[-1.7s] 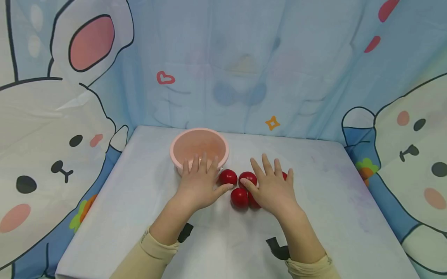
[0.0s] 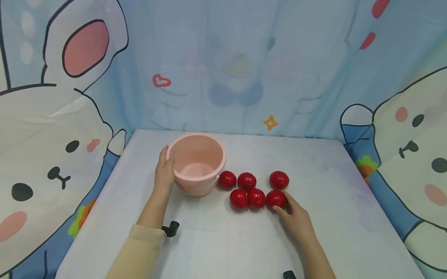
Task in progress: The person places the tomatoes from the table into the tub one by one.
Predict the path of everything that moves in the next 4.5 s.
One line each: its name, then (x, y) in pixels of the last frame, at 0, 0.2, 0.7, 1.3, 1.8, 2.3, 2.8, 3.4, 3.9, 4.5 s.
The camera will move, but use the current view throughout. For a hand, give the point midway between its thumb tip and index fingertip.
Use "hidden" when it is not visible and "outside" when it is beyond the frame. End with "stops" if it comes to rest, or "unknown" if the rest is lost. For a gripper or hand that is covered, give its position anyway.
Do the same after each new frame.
red tomato: (276, 200) (276, 200) (276, 200) (274, 161) (243, 136) (205, 129) (187, 145) (186, 158) (197, 175) (197, 175)

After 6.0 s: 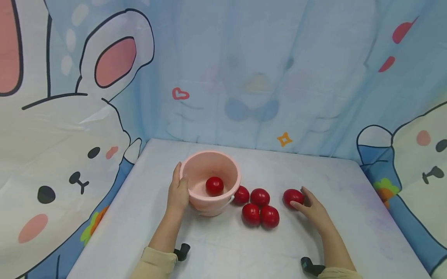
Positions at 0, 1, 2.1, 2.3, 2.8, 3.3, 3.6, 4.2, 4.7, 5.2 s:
red tomato: (293, 198) (293, 199) (287, 164) (278, 158) (245, 142) (218, 139) (202, 148) (193, 168) (204, 192) (204, 192)

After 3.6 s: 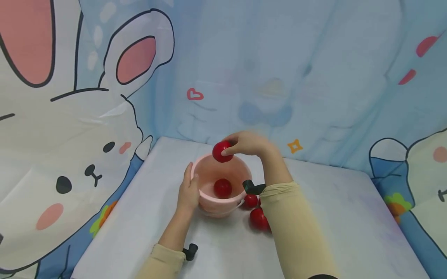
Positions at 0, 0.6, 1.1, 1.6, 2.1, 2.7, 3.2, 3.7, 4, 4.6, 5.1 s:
red tomato: (223, 151) (214, 171) (222, 198) stops
red tomato: (277, 223) (277, 223) (277, 223) (277, 223) (277, 223) (277, 223) (277, 223) (278, 222) (278, 222) (283, 220) (289, 202)
right hand: (234, 149) (224, 168) (224, 170) (224, 166) (248, 152) (292, 189) (289, 213) (287, 216) (288, 217) (292, 214) (301, 198)

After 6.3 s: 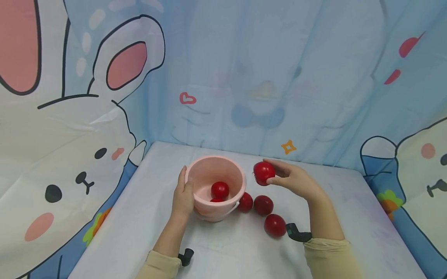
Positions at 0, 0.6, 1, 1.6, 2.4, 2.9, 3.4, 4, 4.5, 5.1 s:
red tomato: (264, 173) (236, 150) (217, 155) (209, 165) (206, 177) (202, 194) stops
right hand: (277, 169) (249, 147) (230, 152) (219, 162) (216, 175) (216, 175) (222, 165) (264, 169) (287, 206) (284, 218)

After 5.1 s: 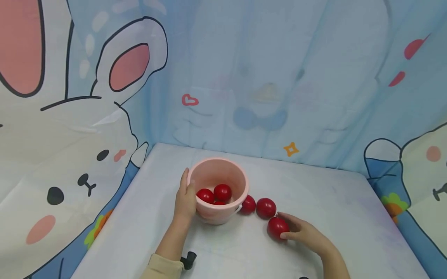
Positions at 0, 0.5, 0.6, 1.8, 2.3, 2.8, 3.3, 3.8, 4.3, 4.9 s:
red tomato: (278, 228) (278, 228) (278, 228) (286, 212) (285, 201) (281, 187) (267, 177) (240, 164) (222, 161) (208, 172)
right hand: (288, 221) (288, 222) (288, 223) (295, 207) (296, 196) (292, 183) (278, 173) (253, 161) (233, 156) (217, 168)

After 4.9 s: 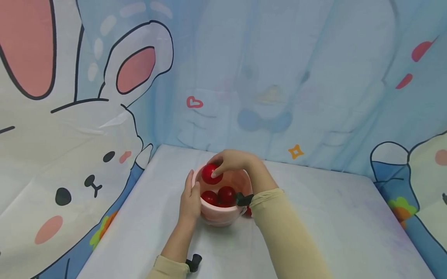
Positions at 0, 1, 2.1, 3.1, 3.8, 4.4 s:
red tomato: (212, 174) (217, 189) stops
right hand: (222, 171) (220, 180) (272, 178) (284, 205) stops

